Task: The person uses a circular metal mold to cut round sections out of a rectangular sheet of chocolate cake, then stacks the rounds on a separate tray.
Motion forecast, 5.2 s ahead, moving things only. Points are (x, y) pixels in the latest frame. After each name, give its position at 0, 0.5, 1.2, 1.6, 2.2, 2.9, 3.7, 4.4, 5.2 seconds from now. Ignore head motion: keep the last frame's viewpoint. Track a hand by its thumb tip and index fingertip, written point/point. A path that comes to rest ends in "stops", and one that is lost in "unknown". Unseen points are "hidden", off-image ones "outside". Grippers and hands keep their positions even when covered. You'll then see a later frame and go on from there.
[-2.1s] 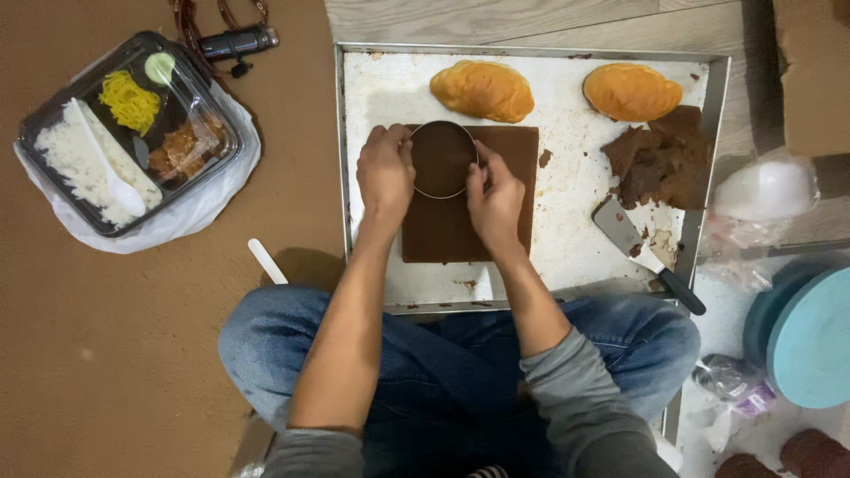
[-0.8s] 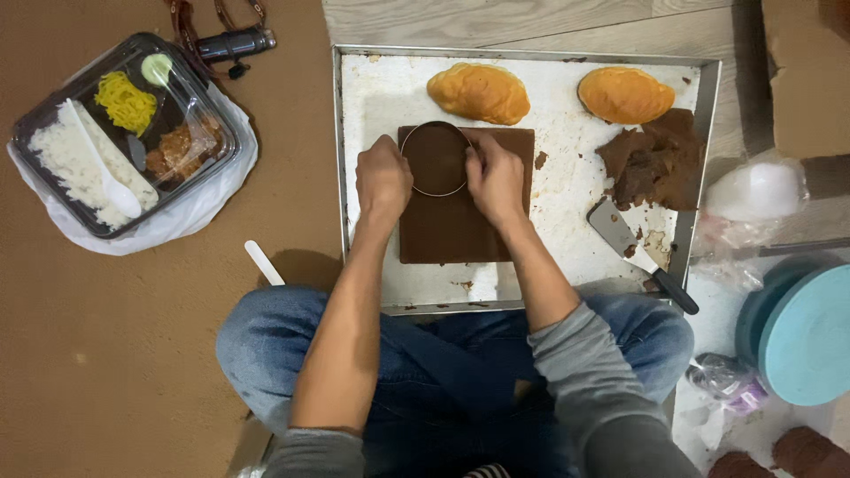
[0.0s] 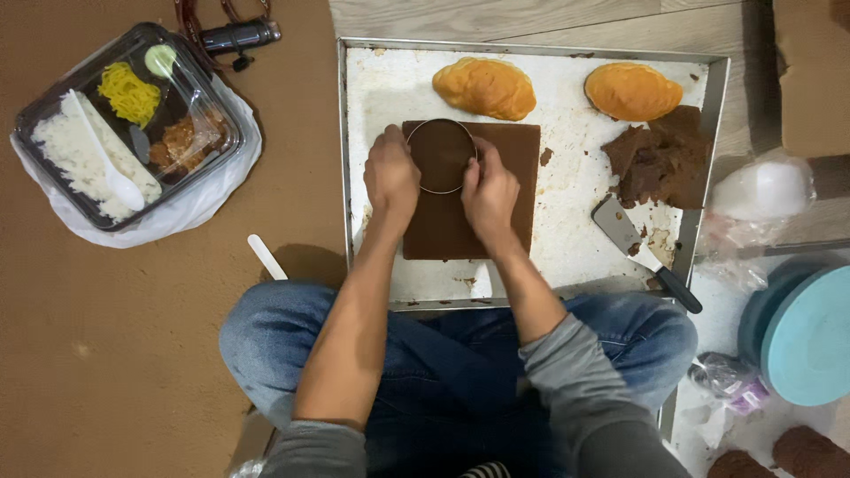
round metal ring mold: (441, 157) (440, 155) (440, 158) (440, 158) (440, 158) (441, 157) (466, 145) (512, 229) (549, 319)
round chocolate cake slice: hidden hidden hidden (440, 158) (440, 158) (440, 158) (465, 147) (509, 222) (547, 309)
left hand: (404, 152)/(402, 151) (407, 161)/(403, 159) (405, 153)/(403, 151) (401, 159)/(400, 161) (407, 161)/(402, 159) (413, 165)/(405, 161) (424, 146)/(425, 154) (469, 191)/(495, 189) (499, 271)/(528, 263)
right hand: (474, 162)/(475, 140) (476, 155)/(476, 143) (473, 167)/(476, 159) (474, 159)/(483, 166) (478, 153)/(479, 155) (480, 148)/(481, 152) (516, 138)/(514, 146) (553, 242)/(570, 220) (537, 356)/(548, 356)

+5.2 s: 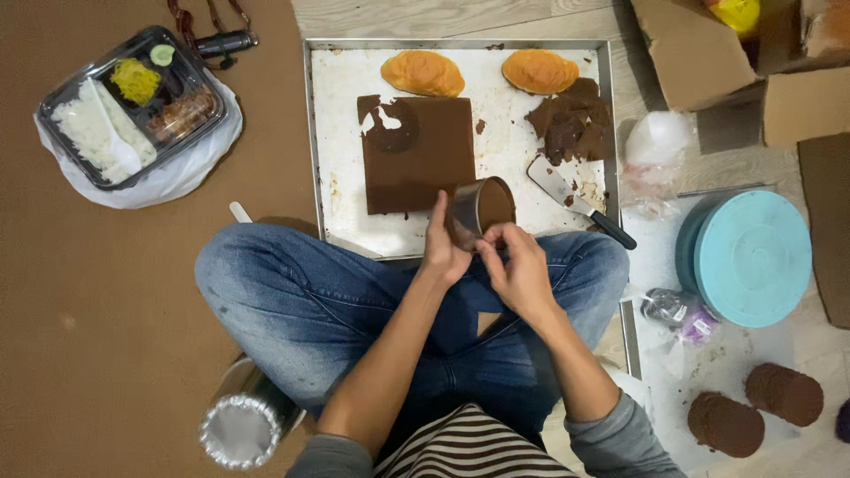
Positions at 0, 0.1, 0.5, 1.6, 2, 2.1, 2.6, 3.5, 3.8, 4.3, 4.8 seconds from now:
round metal ring mold: (482, 212) (487, 212) (505, 215) (506, 210) (506, 208) (533, 196) (510, 188) stops
round chocolate cake slice: (483, 214) (488, 215) (501, 216) (504, 211) (495, 210) (479, 206) (461, 230) (456, 239) (466, 251) (525, 265) (762, 368)
left hand: (443, 192)/(469, 190) (454, 189)/(476, 190) (462, 196)/(488, 199) (470, 189)/(491, 198) (460, 192)/(481, 190) (451, 185)/(477, 182) (462, 237)/(468, 205) (472, 223)/(452, 205) (505, 230)/(471, 214) (541, 258)/(539, 210) (534, 245)/(535, 221)
right hand: (476, 243)/(485, 242) (484, 239)/(493, 241) (491, 235)/(498, 233) (493, 231)/(498, 233) (486, 237)/(490, 237) (512, 229)/(515, 230) (495, 197)/(503, 188) (509, 178)/(468, 188) (487, 237)/(477, 220) (557, 266)/(545, 247) (806, 383)/(792, 393)

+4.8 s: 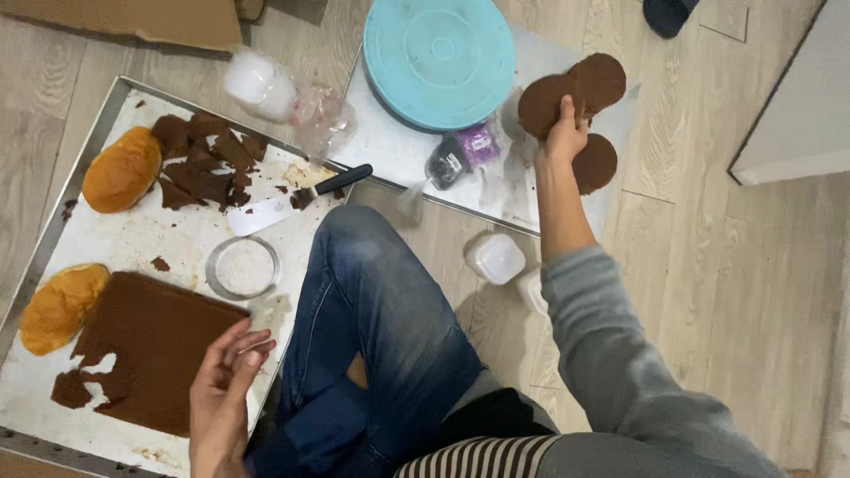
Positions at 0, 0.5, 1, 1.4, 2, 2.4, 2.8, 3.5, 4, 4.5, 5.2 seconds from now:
round metal ring mold: (243, 268) (243, 268) (243, 268) (243, 268) (234, 256) (155, 410) (157, 404) (156, 407) (141, 423) stops
round chocolate cake slice: (550, 108) (526, 110) (542, 112) stops
left hand: (257, 355)/(245, 324) (259, 389)/(251, 342) (223, 381)/(223, 347) (199, 401)/(190, 384) (154, 435)/(144, 429) (143, 429)/(156, 417) (143, 428)/(157, 419) (141, 433)/(150, 424) (138, 443)/(133, 432) (133, 448)/(139, 434) (155, 443)/(156, 445)
right hand: (569, 98)/(579, 102) (533, 92)/(533, 97) (477, 100)/(489, 103) (457, 69)/(494, 63) (262, 225)/(258, 214) (162, 399)/(146, 385) (177, 382)/(160, 370) (178, 379)/(161, 371) (148, 391)/(124, 389) (161, 384)/(132, 387) (140, 390)/(117, 396)

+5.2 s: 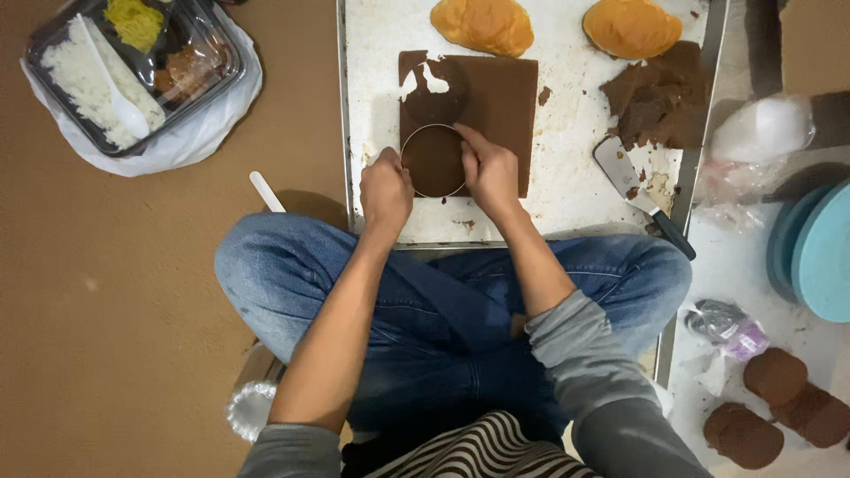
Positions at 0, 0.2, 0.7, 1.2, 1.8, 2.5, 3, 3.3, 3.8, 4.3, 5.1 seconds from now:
right hand: (465, 145)/(452, 126) (469, 161)/(462, 137) (469, 157)/(461, 135) (468, 160)/(462, 138) (469, 169)/(469, 153) (468, 164)/(471, 156) (466, 173)/(469, 170) (469, 172)/(471, 166) (452, 133)/(456, 132) (433, 121)/(441, 128) (443, 131)/(446, 131)

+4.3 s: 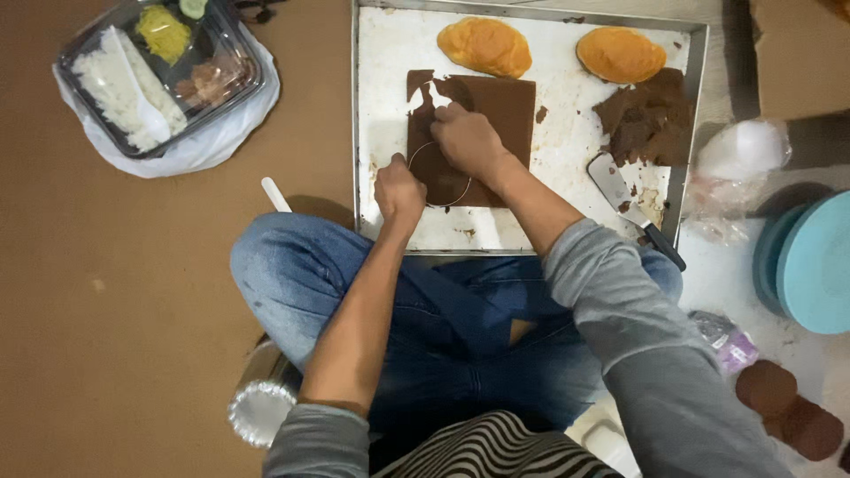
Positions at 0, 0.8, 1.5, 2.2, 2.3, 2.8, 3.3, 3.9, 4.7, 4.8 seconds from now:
round metal ring mold: (440, 173) (437, 176) (438, 171) (439, 177) (439, 176) (475, 176) (571, 180) (569, 182) (565, 175) (565, 175)
black-handled metal spatula: (634, 214) (634, 214) (634, 214) (634, 214) (634, 214) (634, 214) (634, 214) (634, 214) (653, 214) (671, 229)
small chocolate cake scrap: hidden hidden hidden hidden hidden hidden (387, 178) (363, 171) (365, 155) (365, 155)
left hand: (410, 185)/(406, 175) (406, 181)/(404, 169) (404, 172)/(402, 163) (405, 173)/(404, 172) (404, 173)/(404, 173) (421, 151)/(412, 157) (429, 184)/(393, 179) (388, 187)/(381, 179) (415, 173)/(404, 174) (414, 171)/(411, 175)
right hand: (436, 130)/(443, 138) (445, 141)/(447, 141) (471, 173)/(472, 173) (474, 175)/(474, 177) (474, 175)/(473, 178) (512, 176)/(514, 182) (589, 203)/(589, 208) (584, 203)/(587, 206) (645, 239)/(662, 231) (684, 234)/(706, 245)

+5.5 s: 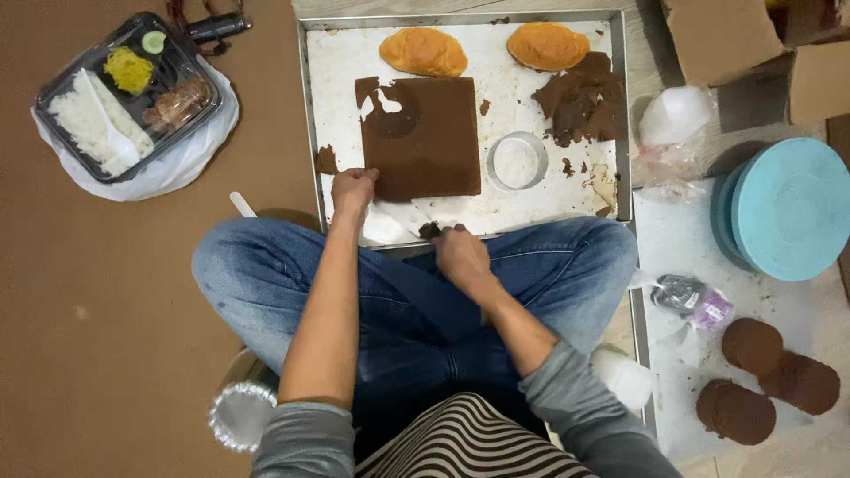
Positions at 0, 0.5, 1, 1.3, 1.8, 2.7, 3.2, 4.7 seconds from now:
round chocolate cake slice: (397, 171) (393, 170) (383, 178) (393, 169) (400, 163) (469, 223) (529, 239) (788, 342)
black-handled metal spatula: (432, 231) (408, 209) (411, 216) (423, 208) (428, 207) (528, 139) (532, 170) (532, 170)
left hand: (375, 173)/(370, 175) (383, 171)/(365, 174) (375, 165)/(356, 179) (384, 162)/(376, 167) (387, 159)/(375, 152) (472, 227)/(475, 174) (561, 249)/(547, 211) (677, 303)/(690, 297)
right hand: (435, 241)/(446, 242) (410, 218)/(418, 221) (415, 230)/(423, 226) (429, 224)/(437, 219) (431, 222)/(441, 220) (547, 136)/(494, 150) (591, 222)/(523, 206) (805, 363)/(785, 349)

